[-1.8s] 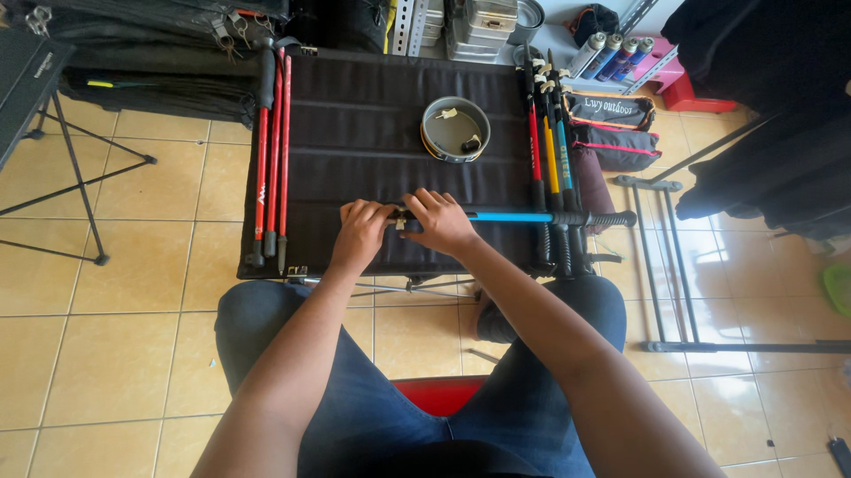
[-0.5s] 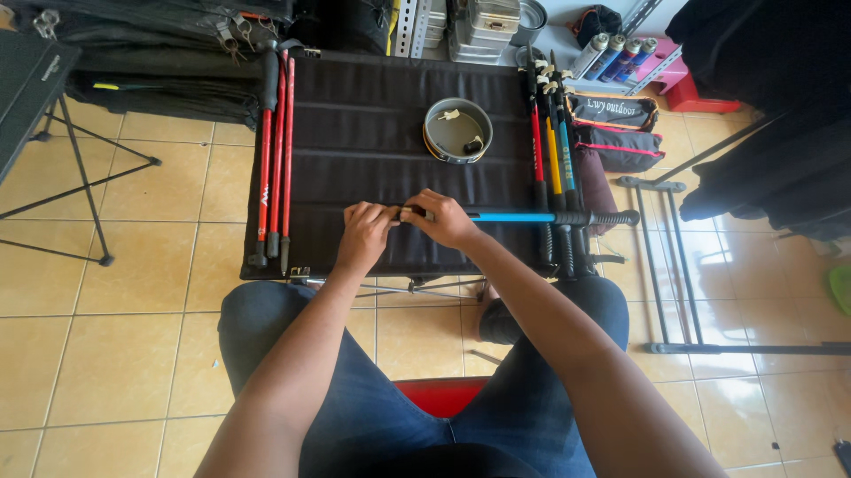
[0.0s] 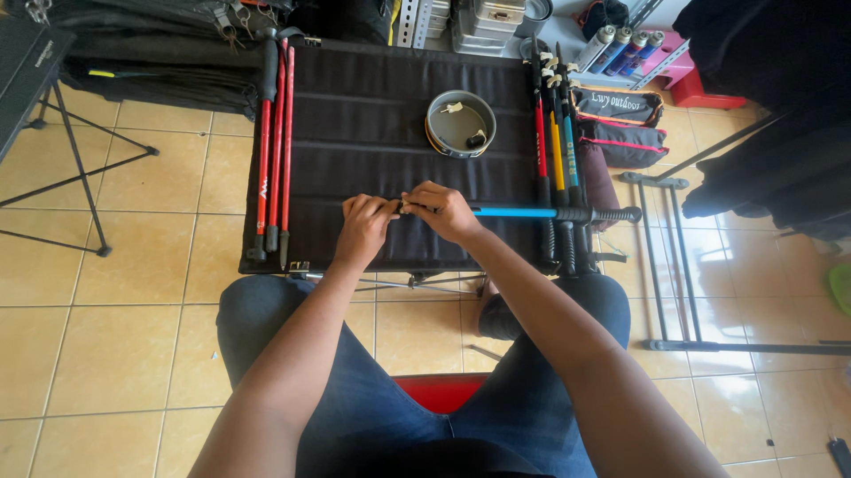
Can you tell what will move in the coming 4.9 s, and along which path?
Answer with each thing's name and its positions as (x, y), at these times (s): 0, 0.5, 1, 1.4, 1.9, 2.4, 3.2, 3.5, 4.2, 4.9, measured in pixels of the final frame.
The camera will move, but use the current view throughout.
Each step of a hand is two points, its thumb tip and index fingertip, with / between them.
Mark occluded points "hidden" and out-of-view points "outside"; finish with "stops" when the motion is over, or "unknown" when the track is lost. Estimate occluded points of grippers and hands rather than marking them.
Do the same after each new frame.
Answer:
bright blue trekking pole: (496, 212) (499, 211) (496, 210) (499, 211) (506, 214) (494, 224) (543, 137) (530, 137) (522, 159) (522, 159)
red and black trekking pole: (541, 153) (541, 153) (541, 153) (541, 153) (541, 153) (541, 153) (541, 153) (541, 153) (541, 153) (561, 139)
left hand: (400, 215)/(397, 205) (397, 215)/(396, 206) (396, 213)/(392, 199) (362, 194)/(364, 189) (365, 193)/(362, 186) (345, 182)/(339, 169) (408, 237)/(400, 200) stops
right hand: (402, 206)/(401, 200) (399, 207)/(399, 202) (467, 217)/(465, 203) (471, 218)/(466, 204) (472, 218)/(467, 204) (497, 230)/(487, 218) (531, 131)/(537, 116) (523, 141)/(531, 127) (515, 146)/(530, 144) (536, 155)/(544, 149)

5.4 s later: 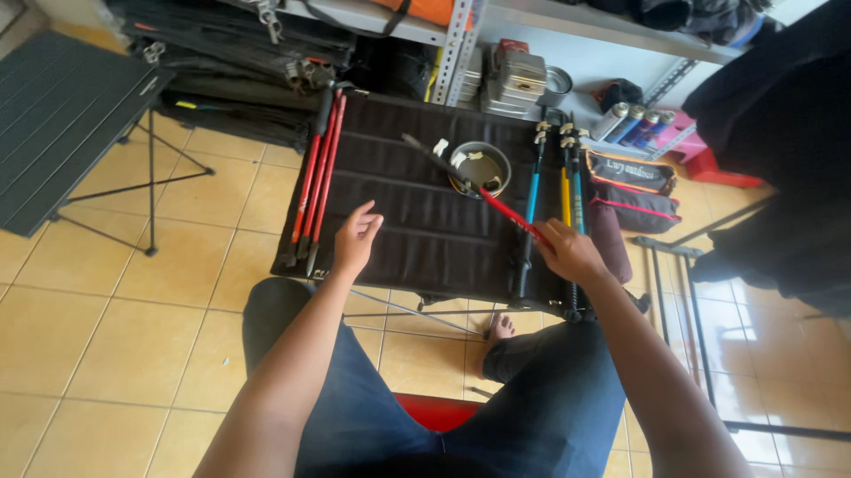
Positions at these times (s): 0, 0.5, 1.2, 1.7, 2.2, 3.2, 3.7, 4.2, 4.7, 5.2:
red and black trekking pole: (521, 223) (498, 244) (486, 233) (466, 216) (469, 218) (471, 220) stops
black rubber pole tip cap: (492, 185) (492, 185) hidden hidden (392, 195) (376, 207) hidden hidden hidden hidden
left hand: (380, 218)/(373, 202) (369, 215)/(369, 208) (371, 214)/(371, 213) (373, 207)/(375, 207) (364, 202)/(369, 200) (363, 201)/(372, 201) (339, 198)/(353, 205) (337, 199)/(353, 209) (355, 203)/(356, 193) (361, 209)/(361, 198)
right hand: (537, 244)/(534, 228) (518, 255)/(515, 244) (477, 180)/(485, 173) (483, 184)/(487, 179) (391, 199)/(386, 187) (378, 226)/(376, 191) (405, 227)/(399, 213) stops

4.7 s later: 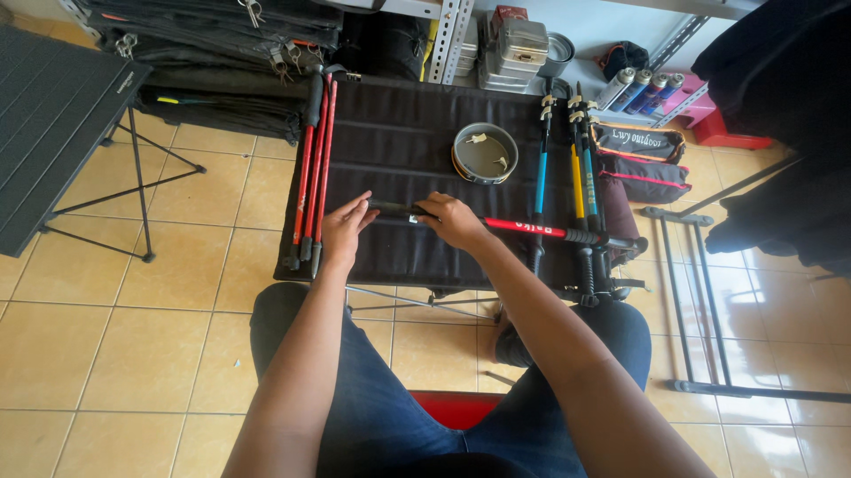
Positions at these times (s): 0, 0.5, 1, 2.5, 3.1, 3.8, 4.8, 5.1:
red and black trekking pole: (505, 224) (506, 226) (510, 224) (569, 190) (540, 170) (534, 168) (531, 183) (531, 183)
left hand: (365, 202)/(365, 190) (371, 207)/(371, 195) (378, 209)/(379, 198) (407, 237)/(399, 214) (412, 242)/(406, 220) stops
right hand: (417, 218)/(414, 206) (417, 221)/(416, 209) (424, 222)/(420, 211) (569, 209)/(573, 198) (532, 177)/(538, 177) (522, 183)/(532, 176) (518, 194)/(543, 192) (514, 195)/(531, 193)

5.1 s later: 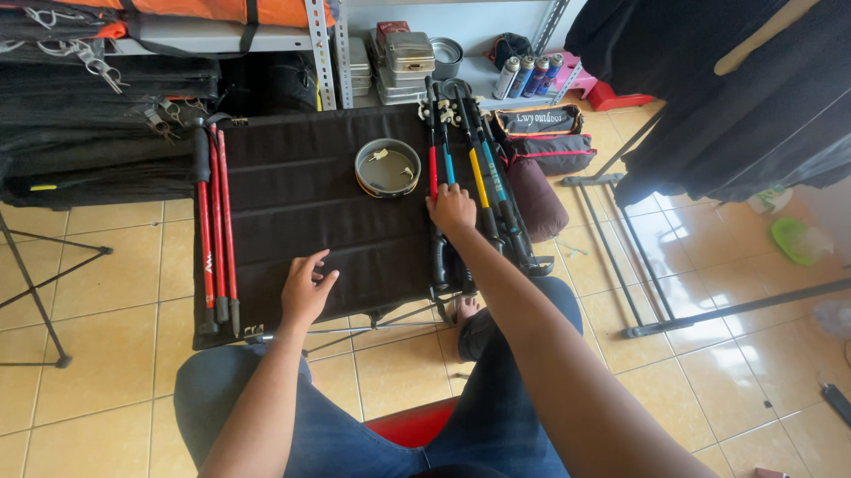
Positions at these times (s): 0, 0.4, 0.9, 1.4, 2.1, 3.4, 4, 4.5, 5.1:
bright blue trekking pole: (453, 187) (455, 191) (455, 191) (455, 191) (455, 191) (469, 195) (459, 192) (469, 196) (469, 197)
red and black trekking pole: (433, 183) (433, 183) (433, 183) (433, 183) (433, 183) (433, 183) (436, 187) (452, 191) (456, 190)
left hand: (336, 274)/(326, 251) (336, 276)/(327, 253) (332, 276)/(325, 256) (335, 278)/(328, 257) (336, 280)/(332, 260) (382, 274)/(375, 242) stops
right hand: (426, 200)/(442, 194) (464, 200)/(475, 191) (482, 214)/(489, 213) (475, 214)/(487, 211) (476, 216)/(489, 204) (466, 231)/(473, 212) (424, 249)/(439, 230) (449, 239)/(456, 213) (452, 238)/(457, 219)

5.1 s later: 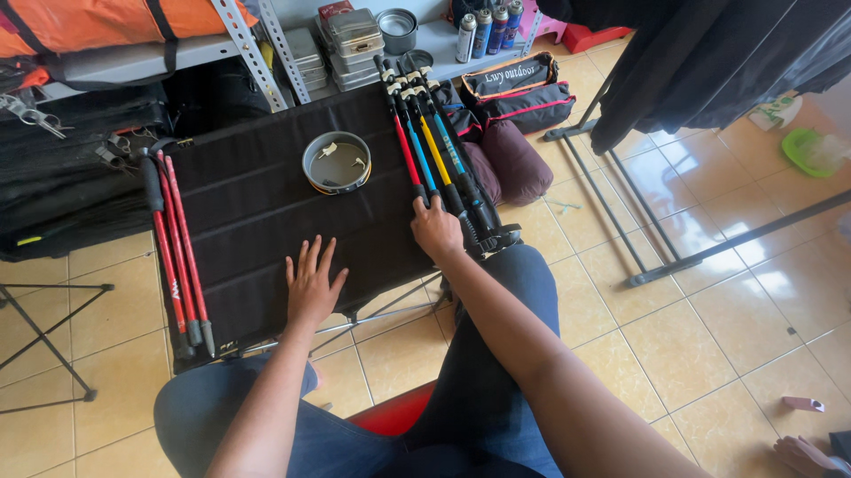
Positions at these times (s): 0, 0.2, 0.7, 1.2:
right hand: (417, 220)/(418, 200) (419, 221)/(419, 203) (416, 220)/(418, 194) (443, 201)/(449, 189)

